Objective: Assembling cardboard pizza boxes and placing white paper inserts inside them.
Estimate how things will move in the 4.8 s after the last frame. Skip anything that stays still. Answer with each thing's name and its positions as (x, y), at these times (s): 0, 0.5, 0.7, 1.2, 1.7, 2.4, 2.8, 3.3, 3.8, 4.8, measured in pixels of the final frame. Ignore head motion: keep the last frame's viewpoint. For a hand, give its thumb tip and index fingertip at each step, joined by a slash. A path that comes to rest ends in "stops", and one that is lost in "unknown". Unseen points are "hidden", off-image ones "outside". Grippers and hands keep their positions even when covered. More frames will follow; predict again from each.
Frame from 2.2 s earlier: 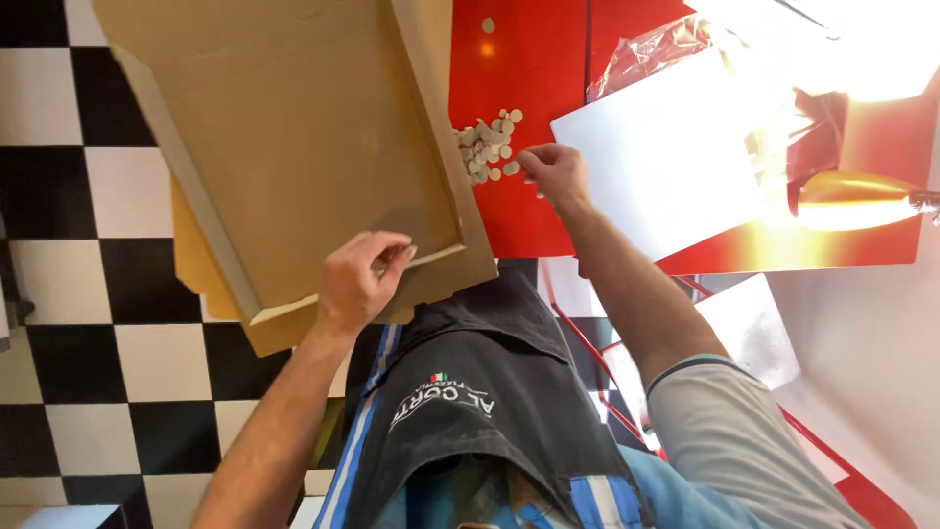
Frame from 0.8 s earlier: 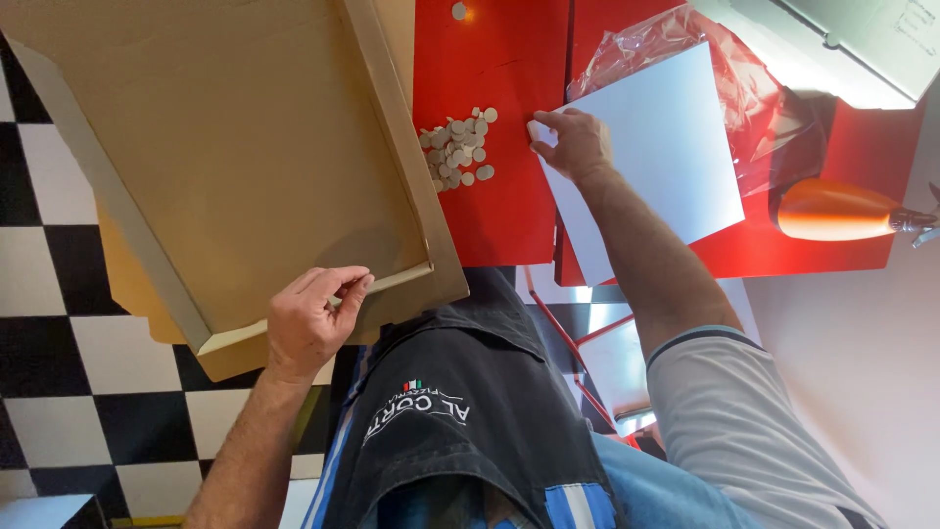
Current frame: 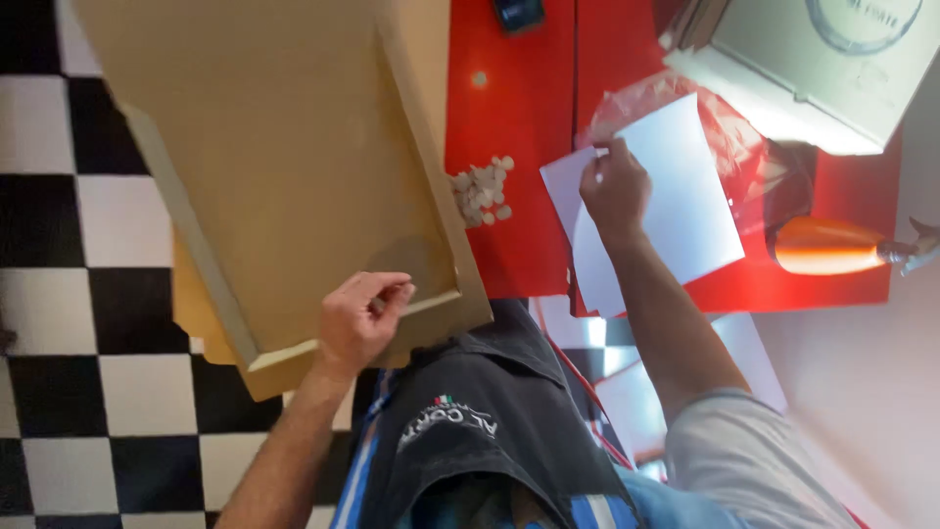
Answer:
cardboard pizza box: (286, 169) (120, 232) (120, 232) (201, 192) (225, 164) (270, 175) (217, 167) (279, 160) (269, 156) (219, 135)
white paper insert: (658, 203) (382, 273) (312, 257) (304, 226) (289, 193) (270, 256) stops
left hand: (408, 286)/(403, 279) (370, 229)/(369, 219) (326, 221)/(325, 218) (325, 246)/(308, 241) (315, 244)/(293, 234) (223, 154)/(170, 136) (241, 177)/(236, 201) (210, 133)/(173, 127) (193, 135)/(184, 134) (223, 195)/(219, 161)
right hand: (596, 161)/(598, 147) (396, 339)/(382, 320) (416, 314)/(404, 292) (434, 281)/(432, 268) (433, 231)/(425, 213) (436, 88)/(456, 50) (404, 137)/(431, 136) (434, 74)/(448, 61) (465, 60)/(460, 28) (448, 127)/(430, 103)

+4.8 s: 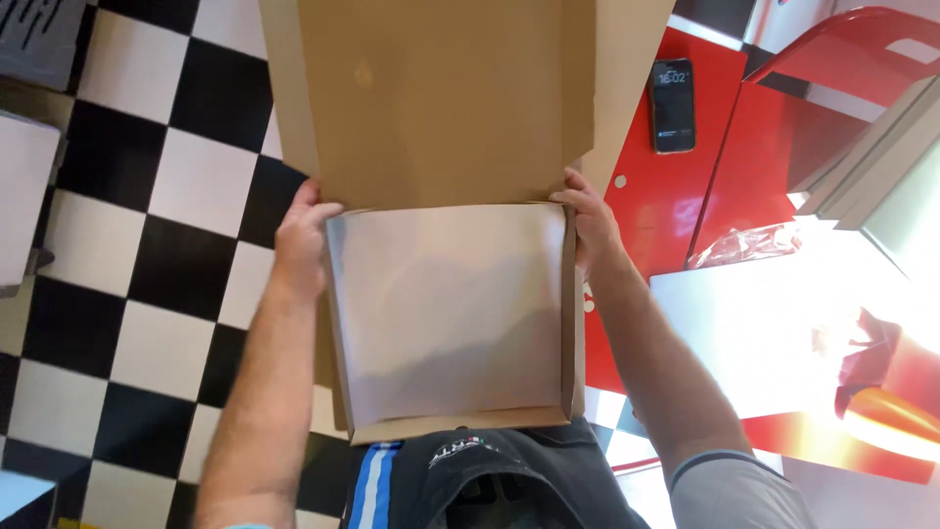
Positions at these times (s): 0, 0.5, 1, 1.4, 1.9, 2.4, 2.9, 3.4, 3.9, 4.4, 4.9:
cardboard pizza box: (448, 213) (450, 196) (473, 306) (503, 257) (476, 337) (481, 356) (482, 348) (488, 330) (515, 340) (640, 324) (782, 352)
left hand: (336, 202)/(341, 169) (376, 205)/(364, 182) (330, 187)/(327, 168) (315, 250)/(301, 215) (374, 449)/(340, 322) (389, 437)/(357, 342) (412, 406)/(389, 347) (392, 351)/(373, 335) (392, 383)/(383, 342) (477, 242)/(470, 224) (635, 256)/(632, 218)
right hand: (558, 193)/(546, 166) (548, 186)/(550, 161) (565, 192)/(573, 157) (653, 266)/(660, 212) (586, 434)/(590, 324) (572, 450)/(598, 336) (568, 400)/(585, 330) (569, 377)/(584, 356) (593, 383)/(578, 361) (691, 417)/(700, 379) (768, 424)/(766, 398)

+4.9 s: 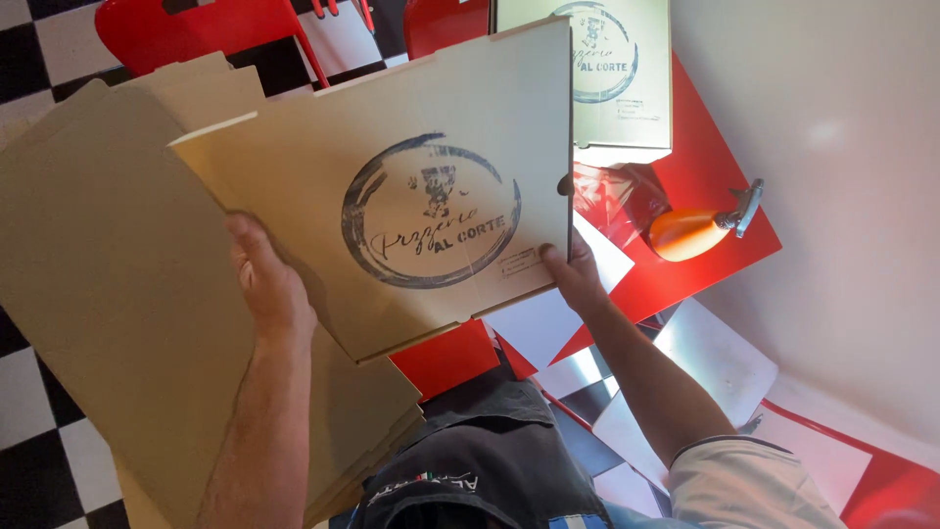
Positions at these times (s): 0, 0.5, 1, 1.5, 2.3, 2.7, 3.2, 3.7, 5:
cardboard pizza box: (411, 198) (573, 29) (551, 102) stops
cardboard pizza box: (162, 309) (162, 309) (246, 302) (230, 301) (233, 337) (261, 330) (257, 333) (255, 327) (213, 277)
left hand: (232, 222)/(274, 192) (276, 309)/(284, 300) (217, 424)/(159, 440) (191, 398)/(172, 406) (186, 416)/(159, 388) (221, 461)/(225, 440) (235, 427)/(234, 413) (291, 443)/(234, 404) (298, 413)/(299, 413)
right hand: (547, 248)/(538, 231) (663, 72)/(647, 87) (413, 275)/(413, 242) (363, 258)/(364, 241) (350, 267)/(317, 240) (417, 271)/(390, 275) (381, 284)/(353, 289) (405, 327)/(347, 289) (391, 326)/(394, 316)

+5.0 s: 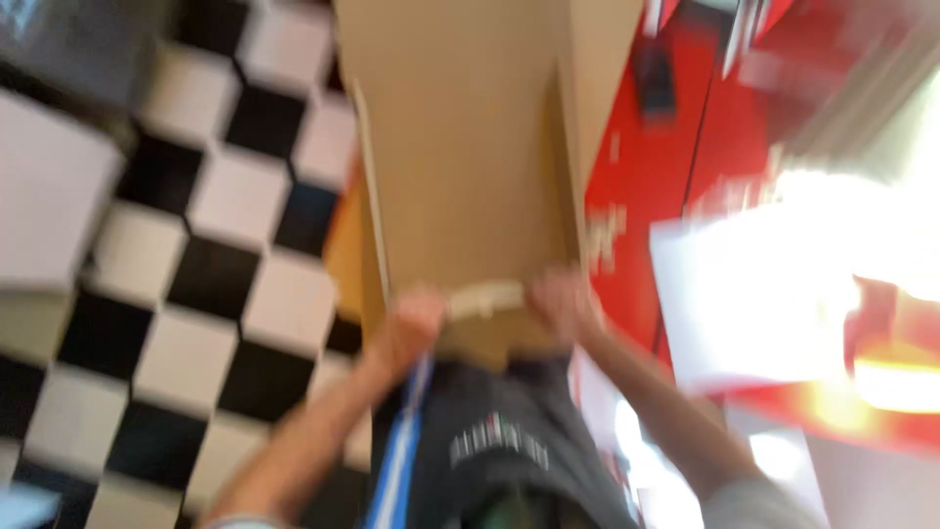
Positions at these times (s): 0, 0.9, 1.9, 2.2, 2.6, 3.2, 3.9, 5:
cardboard pizza box: (463, 169) (476, 201) (443, 189) (447, 188) (444, 186) (450, 179) (466, 184) (445, 191)
white paper insert: (742, 301) (742, 301) (742, 301) (738, 301) (725, 285) (737, 300) (485, 192) (446, 214)
left hand: (433, 317)/(433, 317) (449, 352)/(436, 337) (461, 331)/(461, 326) (471, 322)/(467, 292) (474, 312)/(473, 293) (487, 310)/(487, 288) (419, 217)/(417, 218) (408, 259)/(348, 212)
right hand: (539, 311)/(547, 305) (523, 344)/(545, 335) (578, 277)/(579, 278) (624, 271)/(649, 248) (622, 264)/(631, 242) (670, 264)/(674, 257) (464, 313)/(456, 281) (487, 270)/(475, 253)

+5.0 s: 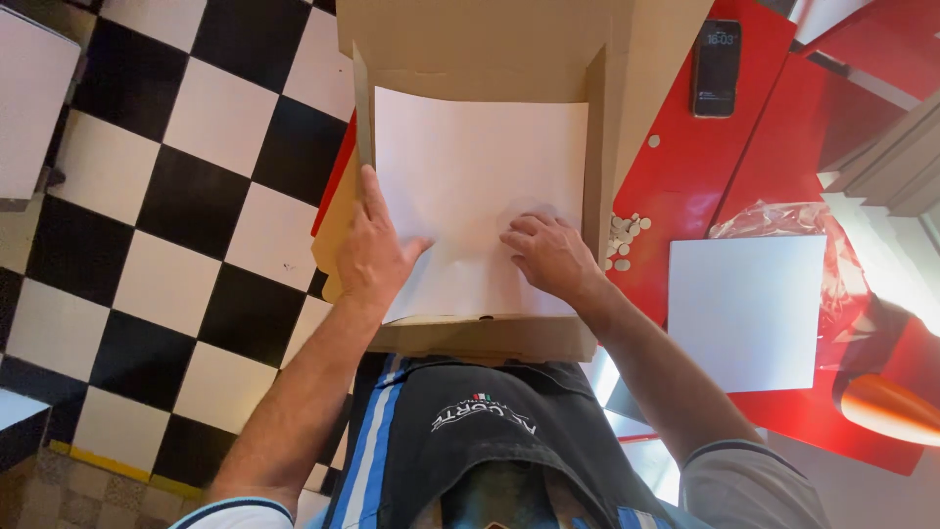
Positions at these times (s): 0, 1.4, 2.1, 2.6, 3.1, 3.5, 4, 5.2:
cardboard pizza box: (477, 162) (474, 157) (474, 160) (491, 196) (507, 141) (519, 134) (523, 161) (531, 265)
white paper insert: (482, 206) (489, 270) (489, 270) (489, 270) (489, 270) (489, 270) (489, 270) hidden
left hand: (428, 242)/(361, 179) (362, 63)/(289, 21) (364, 80)/(339, 17) (383, 117)/(373, 114) (408, 192)/(403, 153) (418, 191)/(414, 163) (425, 195)/(427, 176) (400, 282)/(405, 257)
right hand: (516, 260)/(505, 239) (593, 57)/(632, 15) (585, 44)/(599, 33) (600, 109)/(592, 108) (637, 164)/(608, 172) (599, 194)/(606, 173) (589, 194)/(585, 186) (641, 327)/(627, 287)

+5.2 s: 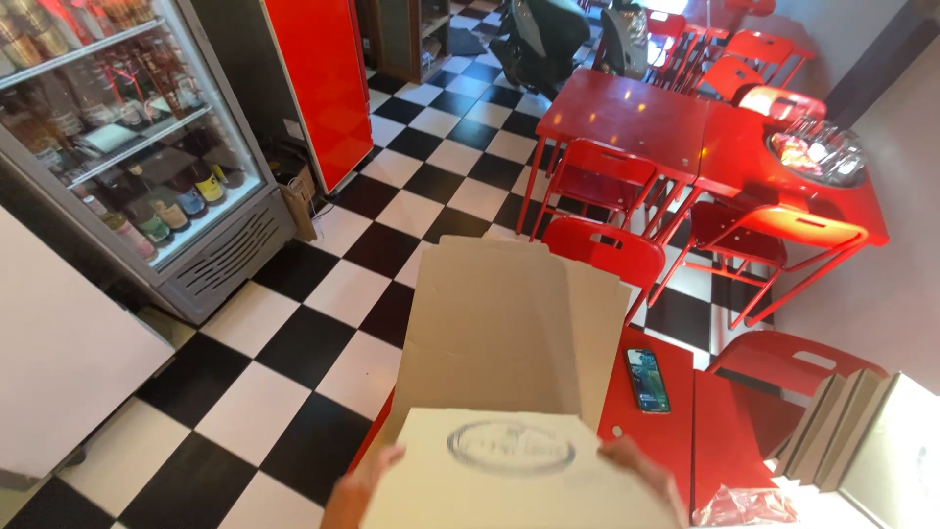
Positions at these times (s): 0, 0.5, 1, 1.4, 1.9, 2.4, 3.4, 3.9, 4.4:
cardboard pizza box: (507, 473) (504, 477) (502, 480) (505, 459) (514, 452) (575, 423) (909, 475) stops
cardboard pizza box: (489, 326) (489, 326) (489, 326) (489, 326) (489, 326) (489, 326) (462, 370) (494, 408) (494, 403)

